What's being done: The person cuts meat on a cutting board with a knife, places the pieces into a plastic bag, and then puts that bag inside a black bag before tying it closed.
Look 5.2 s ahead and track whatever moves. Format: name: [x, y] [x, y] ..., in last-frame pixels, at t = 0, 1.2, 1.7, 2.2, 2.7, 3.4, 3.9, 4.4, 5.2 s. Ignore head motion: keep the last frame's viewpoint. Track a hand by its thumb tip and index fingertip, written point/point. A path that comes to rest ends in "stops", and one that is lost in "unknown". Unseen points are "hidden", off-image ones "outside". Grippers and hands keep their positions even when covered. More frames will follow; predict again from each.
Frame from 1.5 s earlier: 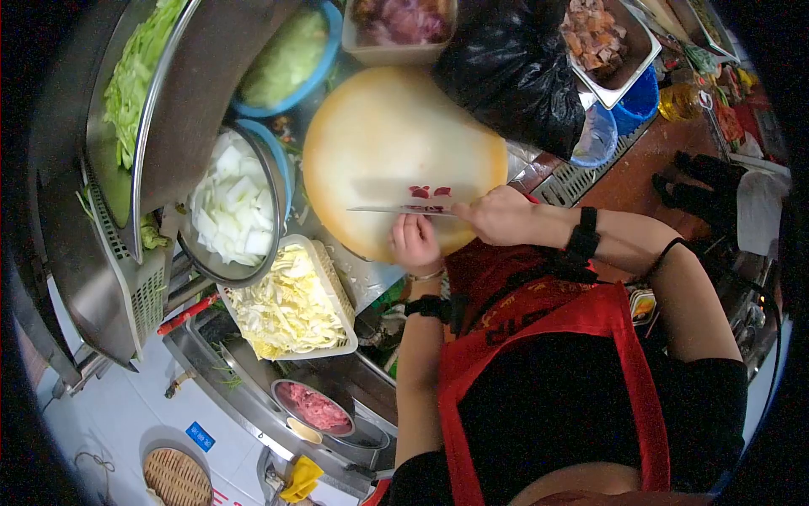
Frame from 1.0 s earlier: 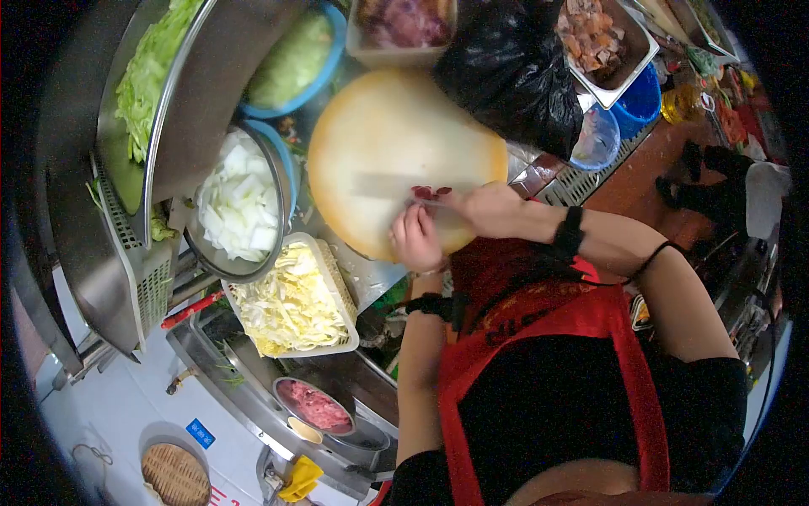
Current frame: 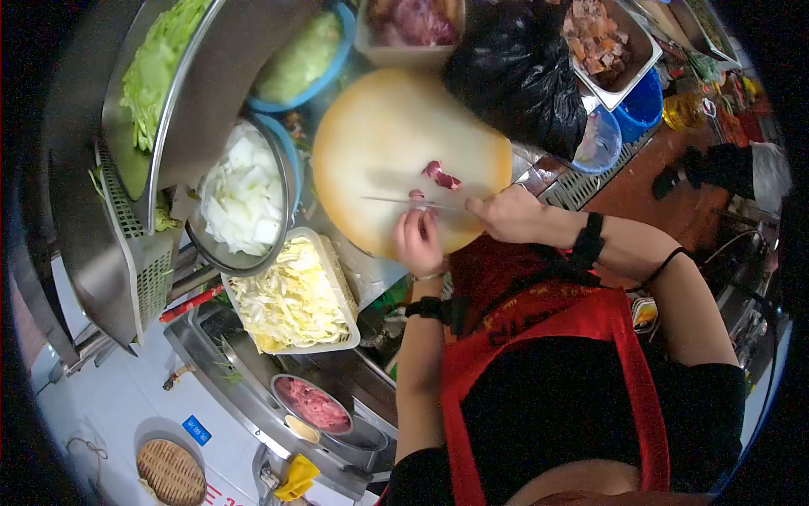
steel kitchen knife: [416, 202] [401, 198] [403, 210] [382, 210] [405, 216] [378, 215] [405, 220] [421, 178] [425, 207]
chunk of raw red meat: [418, 207] [417, 213] [421, 222] [421, 222] [420, 227] [419, 227] [417, 220] [424, 228] [422, 211]
right hand: [485, 223]/[477, 207] [466, 219]/[458, 202] [475, 229]/[467, 215] [444, 225]/[435, 210] [472, 231]/[465, 215] [442, 229]/[432, 211] [477, 231]/[464, 214] [482, 204]/[474, 187] [492, 219]/[479, 201]

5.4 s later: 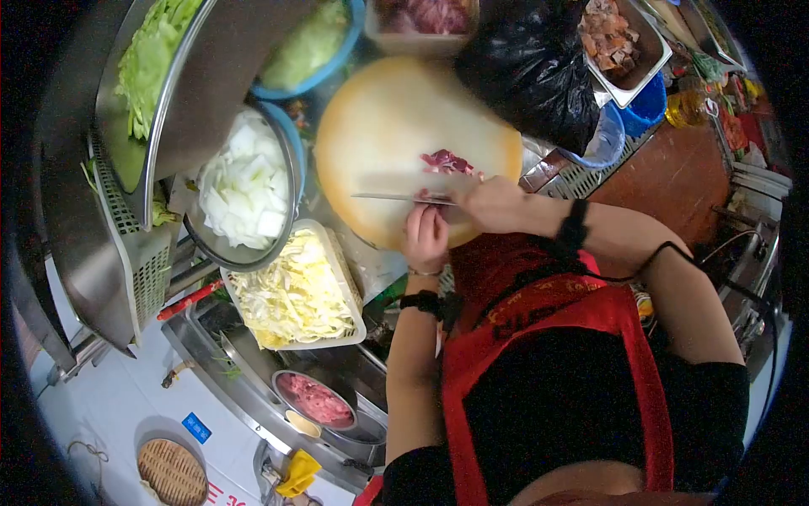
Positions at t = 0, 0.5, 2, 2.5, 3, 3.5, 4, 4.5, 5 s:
steel kitchen knife: [404, 197] [426, 198] [427, 195] [398, 201] [424, 202] [390, 201] [419, 203] [417, 196] [425, 193]
right hand: [476, 212]/[465, 198] [495, 214]/[485, 193] [496, 214]/[479, 193] [465, 217]/[458, 200] [496, 218]/[489, 201] [450, 217]/[435, 195] [490, 221]/[487, 204] [466, 209]/[450, 189] [486, 213]/[479, 186]

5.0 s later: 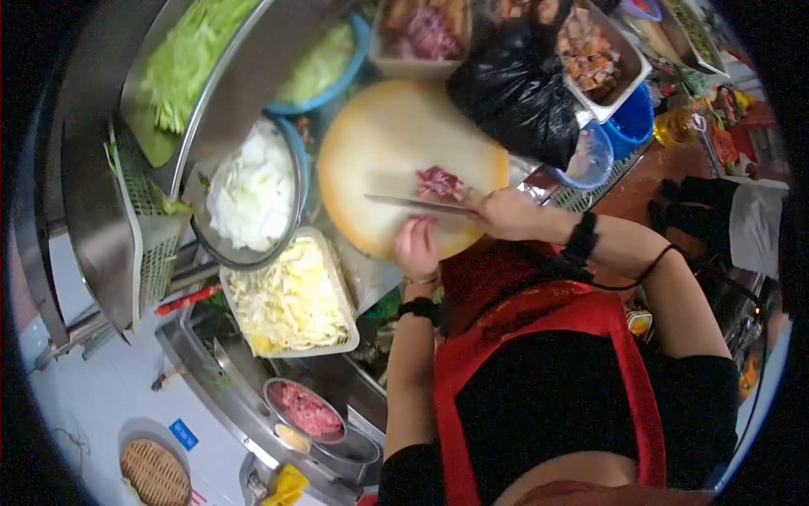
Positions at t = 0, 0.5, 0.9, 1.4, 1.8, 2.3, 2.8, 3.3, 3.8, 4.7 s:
steel kitchen knife: [418, 204] [420, 217] [391, 211] [417, 211] [417, 216] [408, 213] [413, 202] [417, 216] [408, 216] [402, 202]
right hand: [474, 222]/[468, 198] [478, 228]/[473, 211] [449, 225]/[443, 212] [476, 225]/[469, 200] [477, 231]/[477, 216] [470, 228]/[461, 213] [466, 222]/[462, 204] [477, 232]/[474, 218] [469, 231]/[461, 208] [459, 223]/[452, 201]

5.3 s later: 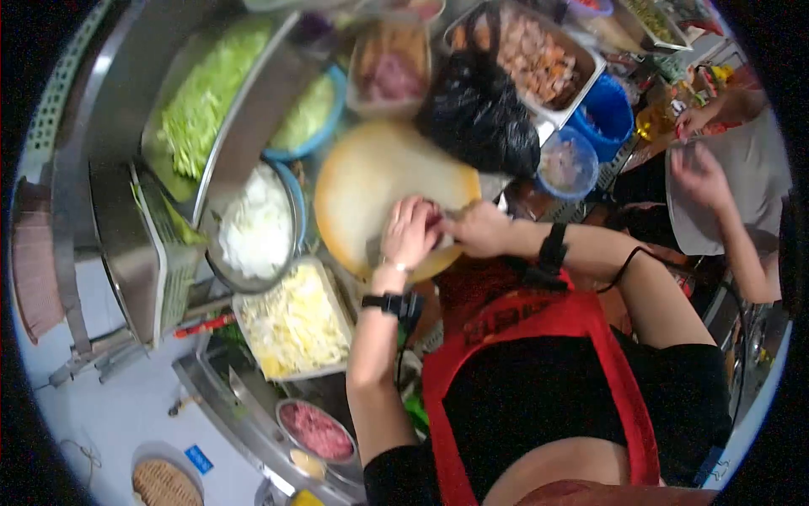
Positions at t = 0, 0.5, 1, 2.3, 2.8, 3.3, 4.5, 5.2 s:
steel kitchen knife: [442, 228] [435, 237] [450, 192] [478, 121] [464, 216] [403, 221] [445, 205] [445, 205]
pile of raw meat slices: [434, 216] [426, 209] [391, 75] stops
black plastic bag: [480, 111] [480, 111] [480, 111] [480, 111] [480, 111] [480, 111] [482, 119] [647, 258]
left hand: [437, 226]/[431, 210] [427, 210]/[416, 188] [415, 232]/[388, 218] [429, 174]/[423, 166] [409, 168]/[408, 160] [357, 94]/[347, 84] [510, 103]/[513, 90] [671, 284]/[700, 231]
right hand: [458, 244]/[451, 228] [472, 240]/[459, 228] [499, 219]/[485, 203] [530, 170]/[516, 155] [522, 233]/[507, 213] [451, 227]/[440, 221] [539, 184]/[583, 119] [697, 256]/[697, 253]

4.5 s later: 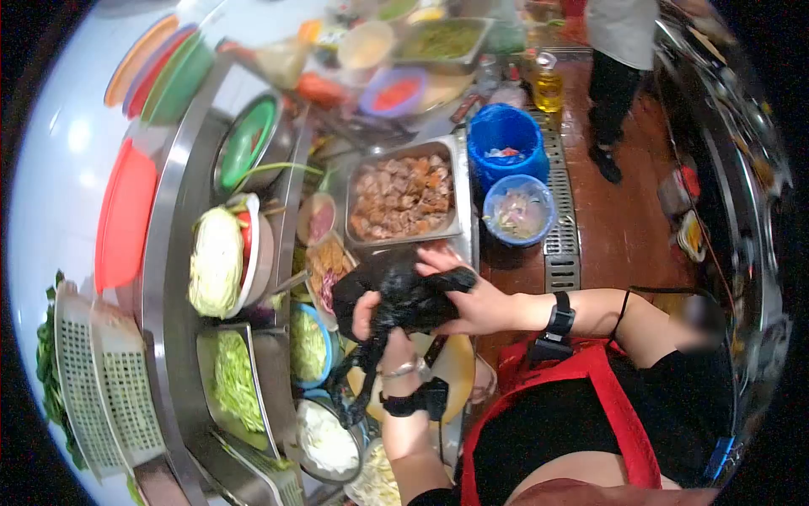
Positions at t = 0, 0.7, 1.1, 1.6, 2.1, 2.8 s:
black plastic bag: [398, 293] [618, 230] [634, 170] [591, 97] [561, 102] [550, 72]
left hand: [381, 300]/[375, 293] [639, 240]/[620, 172] [659, 161]/[636, 127] [595, 83]/[580, 79] [553, 77]/[547, 83] [537, 50]/[538, 56]
right hand: [438, 329]/[422, 270] [637, 193]/[636, 189] [651, 141]/[653, 137] [597, 45]/[591, 35] [564, 16]/[565, 6] outside

